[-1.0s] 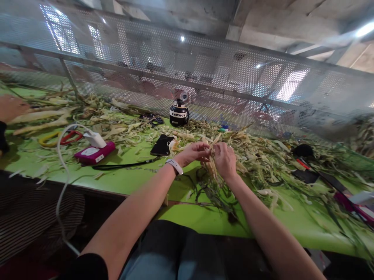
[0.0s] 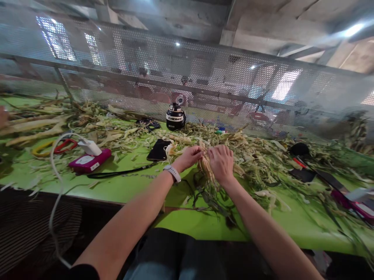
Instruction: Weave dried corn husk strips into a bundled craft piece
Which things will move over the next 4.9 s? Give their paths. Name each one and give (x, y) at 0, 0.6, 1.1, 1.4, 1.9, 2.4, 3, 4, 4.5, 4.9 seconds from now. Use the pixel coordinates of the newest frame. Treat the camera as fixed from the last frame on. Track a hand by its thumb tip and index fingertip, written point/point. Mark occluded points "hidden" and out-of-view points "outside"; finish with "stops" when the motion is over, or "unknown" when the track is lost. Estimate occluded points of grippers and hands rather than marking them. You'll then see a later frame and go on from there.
right hand: (209, 151)/(210, 153) (211, 150)/(210, 153) (210, 151)/(209, 153) (210, 149)/(211, 147) (204, 149)/(202, 150) (204, 147)/(201, 149) (205, 148)/(206, 152) stops

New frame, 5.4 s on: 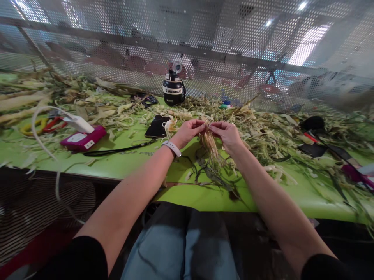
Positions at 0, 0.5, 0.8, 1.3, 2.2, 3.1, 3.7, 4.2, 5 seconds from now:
left hand: (209, 127)/(206, 126) (210, 129)/(208, 127) (211, 131)/(208, 128) (212, 133)/(211, 131) (212, 139)/(214, 137) (216, 134)/(210, 132) (211, 130)/(208, 127) (209, 129)/(208, 126) (216, 135)/(211, 132)
right hand: (208, 126)/(211, 125) (208, 127)/(215, 124) (209, 127)/(216, 124) (209, 127)/(217, 124) (211, 132)/(213, 134) (212, 122)/(215, 126) (208, 125)/(213, 128) (209, 128)/(215, 125) (210, 125)/(212, 127)

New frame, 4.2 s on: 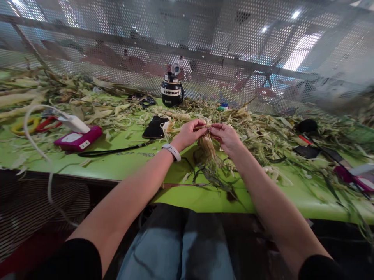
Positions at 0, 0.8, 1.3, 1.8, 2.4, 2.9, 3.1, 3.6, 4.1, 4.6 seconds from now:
left hand: (208, 130)/(206, 127) (214, 136)/(209, 133) (215, 140)/(212, 144) (212, 130)/(210, 132) (214, 133)/(212, 135) (206, 120)/(205, 122) (208, 121)/(208, 122) (206, 121)/(207, 122) (214, 128)/(211, 132) (213, 125)/(204, 135)
right hand: (207, 129)/(213, 126) (208, 126)/(210, 129) (207, 127)/(211, 128) (213, 119)/(215, 131) (213, 122)/(217, 133) (201, 130)/(204, 136) (198, 130)/(201, 135) (194, 141)/(198, 145) (210, 120)/(209, 126) (213, 121)/(212, 125)

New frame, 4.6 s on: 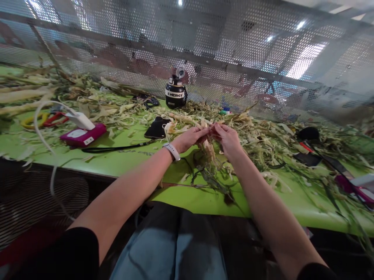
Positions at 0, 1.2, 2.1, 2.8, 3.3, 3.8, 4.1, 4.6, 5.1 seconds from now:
left hand: (213, 128)/(205, 137) (212, 138)/(213, 139) (213, 131)/(210, 137) (206, 122)/(210, 120) (206, 124)/(207, 120) (206, 123)/(208, 121) (207, 124)/(207, 127) (213, 137)/(214, 141) (215, 141)/(211, 144)
right hand: (214, 124)/(212, 127) (211, 127)/(210, 125) (212, 124)/(217, 138) (208, 132)/(207, 133) (202, 132)/(206, 139) (216, 120)/(211, 132) (203, 130)/(206, 138) (217, 124)/(215, 129) (209, 130)/(206, 136)

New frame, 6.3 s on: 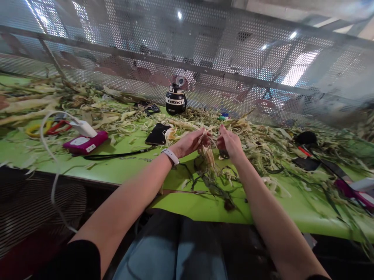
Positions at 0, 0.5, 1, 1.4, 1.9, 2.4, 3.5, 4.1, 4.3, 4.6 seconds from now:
left hand: (209, 131)/(210, 137) (208, 132)/(205, 138) (211, 136)/(210, 140) (206, 130)/(205, 134) (216, 147)/(209, 153) (208, 132)/(210, 133) (209, 138)/(207, 139) (207, 138)/(208, 137) (207, 137)/(207, 134) (206, 137)/(207, 131)
right hand: (218, 126)/(217, 142) (205, 137)/(210, 146) (215, 130)/(211, 133) (215, 130)/(210, 133) (211, 134)/(210, 139) (226, 126)/(221, 135) (206, 138)/(206, 139) (209, 134)/(209, 139) stops

